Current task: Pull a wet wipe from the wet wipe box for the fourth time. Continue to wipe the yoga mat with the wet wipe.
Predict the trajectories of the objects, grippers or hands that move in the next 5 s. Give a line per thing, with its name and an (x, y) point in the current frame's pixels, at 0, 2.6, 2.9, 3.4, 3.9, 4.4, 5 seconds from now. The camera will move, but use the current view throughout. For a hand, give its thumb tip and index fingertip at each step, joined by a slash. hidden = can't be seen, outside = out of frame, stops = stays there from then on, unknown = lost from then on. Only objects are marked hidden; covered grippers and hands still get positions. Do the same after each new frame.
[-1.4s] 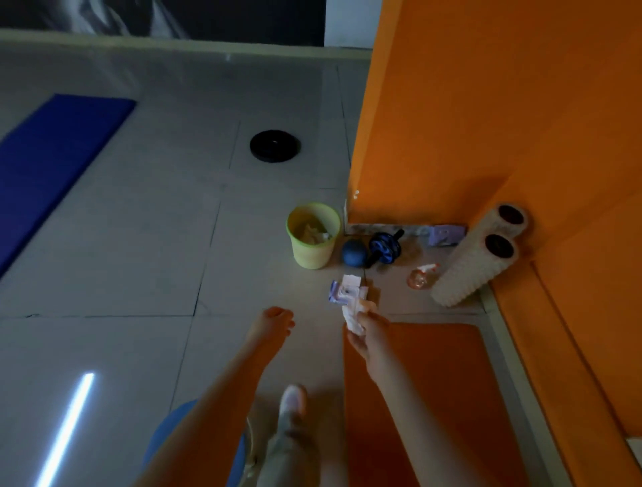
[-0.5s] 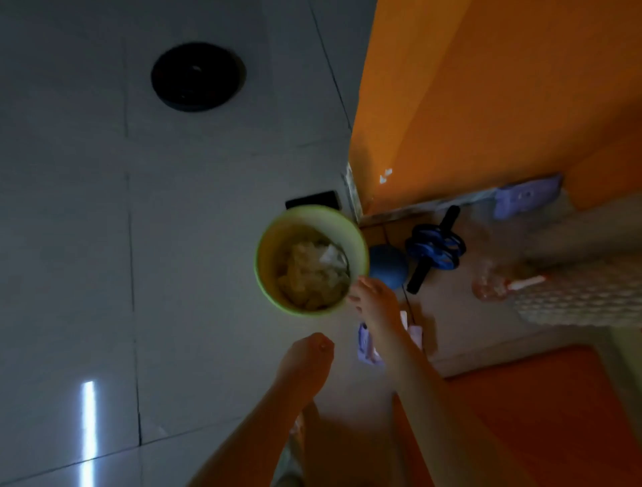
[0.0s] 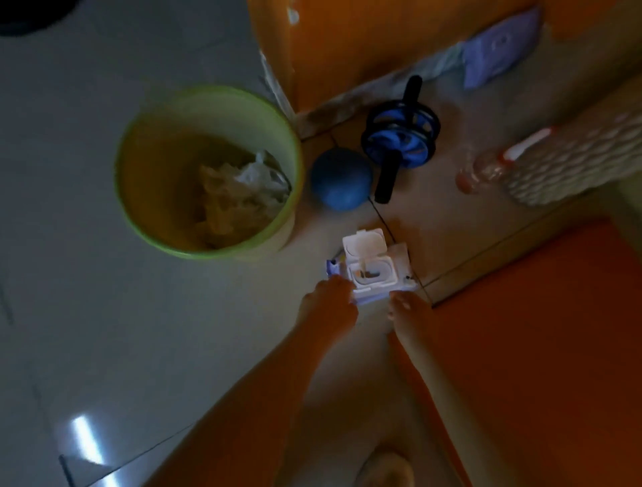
fresh white wet wipe: hidden hidden (432, 372) (462, 376) (491, 380) (528, 362) (497, 407)
left hand: (349, 296)/(349, 284) (353, 294)/(370, 262) (370, 338)/(378, 310) unknown

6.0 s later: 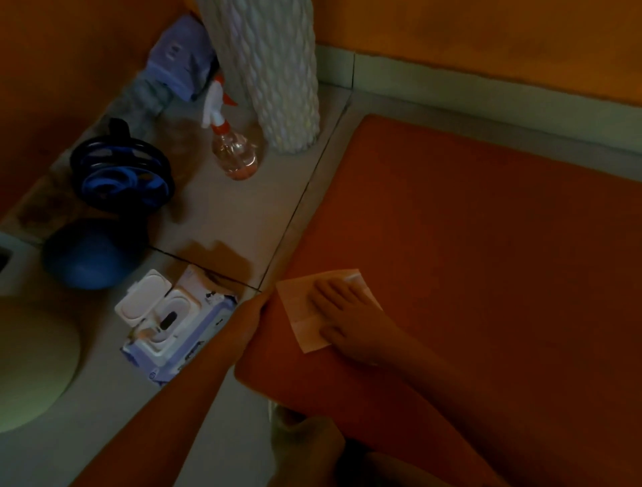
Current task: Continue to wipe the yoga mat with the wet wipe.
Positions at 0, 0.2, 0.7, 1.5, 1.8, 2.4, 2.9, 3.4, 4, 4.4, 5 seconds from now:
fresh white wet wipe: (323, 307) (317, 291) (341, 335) (315, 336) (402, 383) (408, 332) (358, 265) (351, 231) (378, 177) (385, 150) (434, 148)
left hand: (270, 293)/(280, 301) (269, 297)/(277, 304) (267, 299)/(280, 316) (264, 314)/(273, 320) (285, 302)/(274, 280) (285, 306)/(276, 279) (292, 300)/(284, 270) (301, 278)/(293, 254) (333, 253)/(327, 227) (338, 253)/(334, 229) (341, 255)/(339, 230)
right hand: (321, 326)/(310, 285) (316, 307)/(303, 269) (340, 358)/(319, 322) (303, 368)/(290, 327) (394, 411)/(374, 367) (404, 350)/(389, 312) (351, 276)/(341, 254) (346, 246)/(336, 223) (363, 185)/(366, 166) (371, 156)/(373, 136) (414, 151)/(421, 134)

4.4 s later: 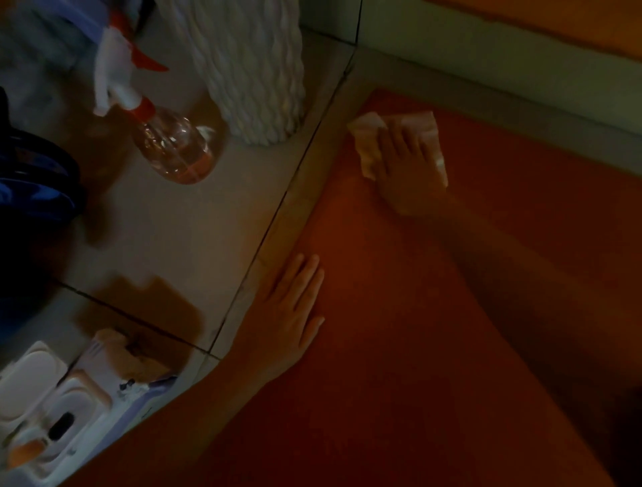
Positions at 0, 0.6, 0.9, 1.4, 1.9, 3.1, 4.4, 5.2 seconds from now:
fresh white wet wipe: (398, 150) (468, 150) (459, 232) (455, 291) (513, 386) outside (492, 434) (500, 334)
left hand: (323, 308)/(318, 268) (326, 311)/(325, 270) (327, 308)/(324, 268) (328, 307)/(325, 269) (324, 319)/(315, 282) (347, 400)/(332, 340) (360, 435)/(353, 363) (386, 335)/(378, 281)
right hand: (377, 158)/(382, 125) (440, 153)/(450, 125) (448, 254)/(443, 215) (443, 320)/(435, 273) (473, 372)/(482, 322) outside (459, 445)/(464, 378) (477, 349)/(481, 297)

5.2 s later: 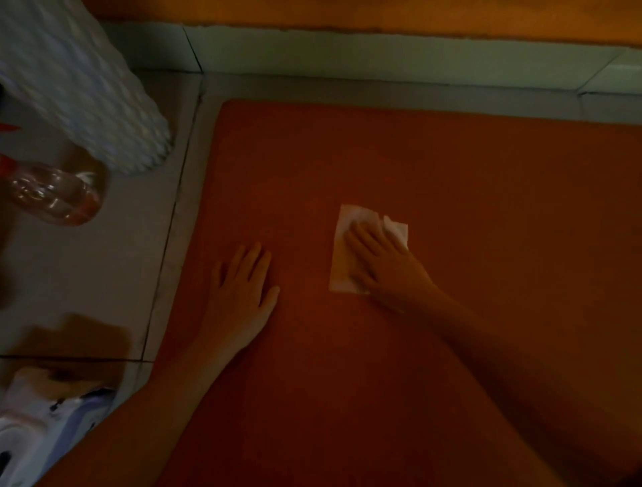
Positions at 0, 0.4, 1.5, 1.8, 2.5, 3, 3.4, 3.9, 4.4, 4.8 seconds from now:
fresh white wet wipe: (367, 250) (369, 215) (404, 125) (388, 160) (415, 293) (450, 381) (467, 402) (511, 419) (507, 349) (514, 309)
left hand: (280, 281)/(268, 245) (280, 272)/(267, 244) (279, 272)/(268, 241) (279, 273)/(267, 244) (311, 314)/(290, 272) (315, 355)/(302, 310) (338, 340)/(300, 306) (348, 331)/(329, 297) (377, 333)/(356, 295) (380, 333)/(370, 294)
right hand: (353, 266)/(349, 229) (356, 229)/(352, 197) (387, 136)/(398, 113) (372, 175)/(376, 147) (389, 317)/(387, 278) (434, 405)/(426, 371) (456, 429)/(437, 364) (510, 458)/(484, 372) (500, 373)/(473, 318) (493, 323)/(496, 283)

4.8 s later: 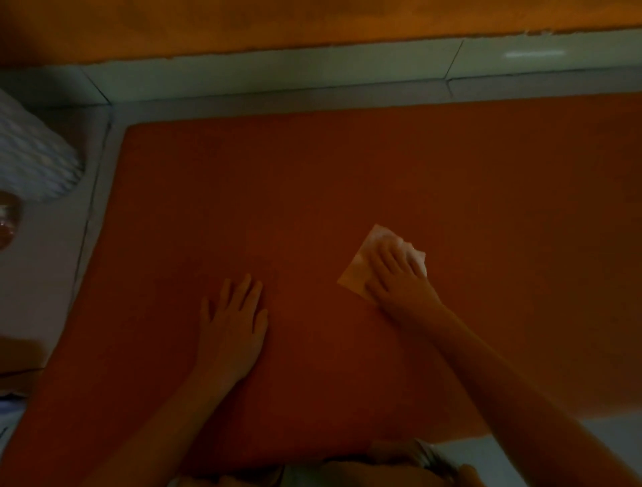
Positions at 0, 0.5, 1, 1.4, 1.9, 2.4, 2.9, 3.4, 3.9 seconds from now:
fresh white wet wipe: (383, 265) (348, 220) (333, 173) (338, 147) (375, 115) (372, 141) (367, 180) (387, 229) (394, 273)
left hand: (265, 303)/(258, 272) (267, 303)/(261, 273) (259, 254)/(246, 229) (275, 241)/(251, 216) (272, 252)/(249, 236) (275, 249)/(250, 236) (275, 244)/(252, 220) (275, 266)/(259, 237) (305, 299)/(291, 268)
right hand: (364, 279)/(371, 246) (336, 236)/(332, 207) (322, 197)/(314, 167) (327, 169)/(321, 140) (355, 137)/(360, 113) (366, 171)/(356, 140) (361, 202)/(347, 178) (384, 248)/(370, 227) (387, 302)/(374, 281)

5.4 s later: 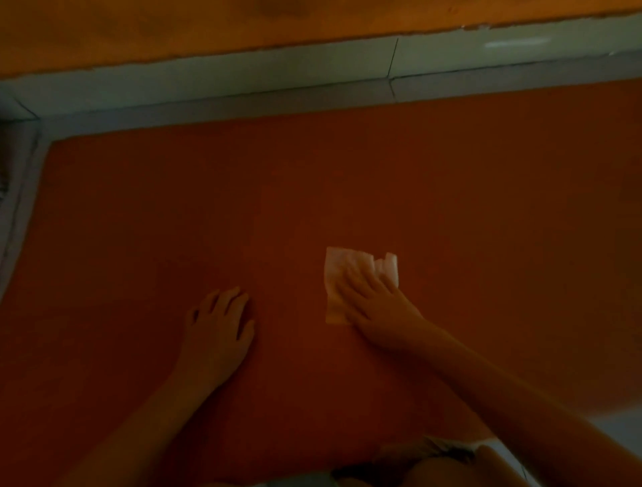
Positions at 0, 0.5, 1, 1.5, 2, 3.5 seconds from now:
fresh white wet wipe: (359, 284) (347, 254) (332, 202) (326, 169) (318, 129) (367, 260)
left hand: (252, 313)/(246, 286) (262, 290)/(248, 256) (260, 253)/(242, 224) (278, 235)/(257, 208) (278, 243)/(258, 224) (287, 271)/(273, 237)
right hand: (349, 309)/(336, 274) (336, 280)/(324, 251) (323, 221)/(316, 195) (320, 190)/(309, 165) (311, 153)/(302, 121) (365, 286)/(345, 257)

